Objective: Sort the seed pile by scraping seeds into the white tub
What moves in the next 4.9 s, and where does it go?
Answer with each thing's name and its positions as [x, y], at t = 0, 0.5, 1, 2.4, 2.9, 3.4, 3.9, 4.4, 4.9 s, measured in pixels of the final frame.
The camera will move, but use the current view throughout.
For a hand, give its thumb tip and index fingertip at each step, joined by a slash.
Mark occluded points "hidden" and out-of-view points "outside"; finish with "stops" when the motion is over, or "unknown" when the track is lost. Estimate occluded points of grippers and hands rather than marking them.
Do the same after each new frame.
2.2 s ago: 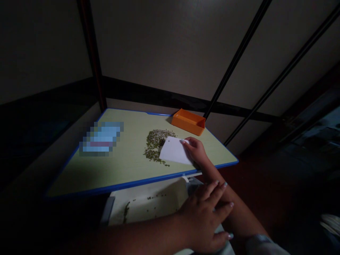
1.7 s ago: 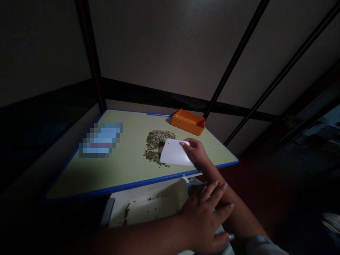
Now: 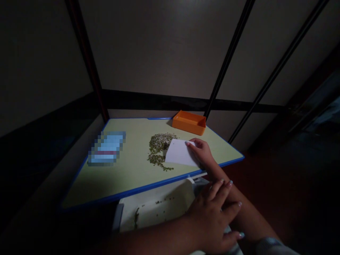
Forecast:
white plastic scraper: [180, 152] [179, 154] [179, 154] [178, 156] [177, 156] [178, 158] [175, 158] [166, 162] [164, 163]
pile of green seeds: [159, 149] [159, 147] [159, 147] [159, 147] [158, 147] [159, 148] [158, 146] [162, 142] [162, 142]
right hand: [186, 143]/[188, 145] [184, 144]/[185, 146] [183, 144]/[184, 146] [182, 146]/[183, 147] [180, 146]/[182, 147] [181, 148]/[182, 149] [178, 147]/[180, 148] [169, 150]/[170, 150] [168, 151]/[169, 151]

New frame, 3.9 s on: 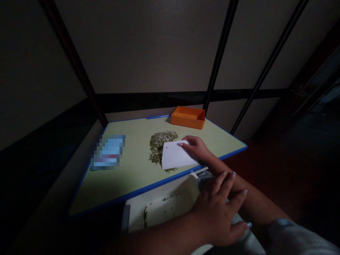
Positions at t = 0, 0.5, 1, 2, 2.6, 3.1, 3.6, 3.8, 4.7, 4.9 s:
white plastic scraper: [177, 155] [168, 160] [166, 160] [166, 163] [165, 164] [167, 163] [167, 162] [167, 162] [167, 166] [169, 151]
pile of green seeds: [158, 145] [162, 140] [162, 140] [163, 140] [163, 140] [164, 139] [163, 139] [163, 139] [163, 141] [163, 145]
right hand: [179, 144]/[182, 144] [170, 148]/[172, 148] [169, 148]/[170, 149] [166, 151]/[167, 151] [166, 151]/[165, 151] [166, 151]/[165, 149] [167, 150]/[166, 149] [167, 150]/[166, 149] [167, 152]/[166, 150] [175, 141]/[175, 141]

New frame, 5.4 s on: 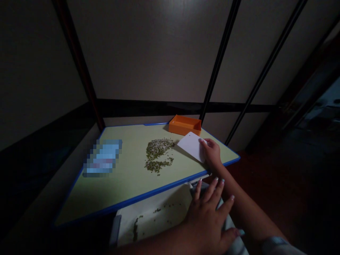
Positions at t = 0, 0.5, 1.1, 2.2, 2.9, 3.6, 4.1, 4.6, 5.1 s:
white plastic scraper: [191, 146] [185, 149] [167, 154] [161, 158] [168, 156] [165, 160] [164, 162] [164, 164] [166, 169]
pile of green seeds: [159, 153] [159, 153] [155, 158] [151, 154] [152, 161] [153, 153] [153, 152] [155, 149] [157, 150]
right hand: [200, 139]/[201, 142] [192, 141]/[192, 143] [172, 145]/[173, 146] [168, 148]/[169, 149] [175, 145]/[176, 147] [170, 149]/[172, 150] [170, 151]/[171, 151] [169, 152]/[171, 152] [169, 156]/[171, 155]

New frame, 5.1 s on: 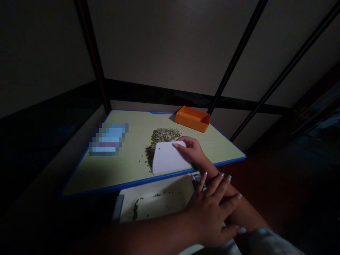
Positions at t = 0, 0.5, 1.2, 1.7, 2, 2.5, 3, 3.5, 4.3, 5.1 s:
white plastic scraper: [169, 157] [169, 153] [169, 153] [167, 152] [167, 153] [165, 151] [164, 150] [162, 148] [161, 148] [159, 148]
right hand: [174, 145]/[175, 145] [175, 142]/[176, 143] [176, 141]/[177, 143] [173, 141]/[175, 142] [173, 142]/[175, 143] [172, 140]/[173, 142] [172, 141]/[173, 142] [170, 139]/[172, 140] stops

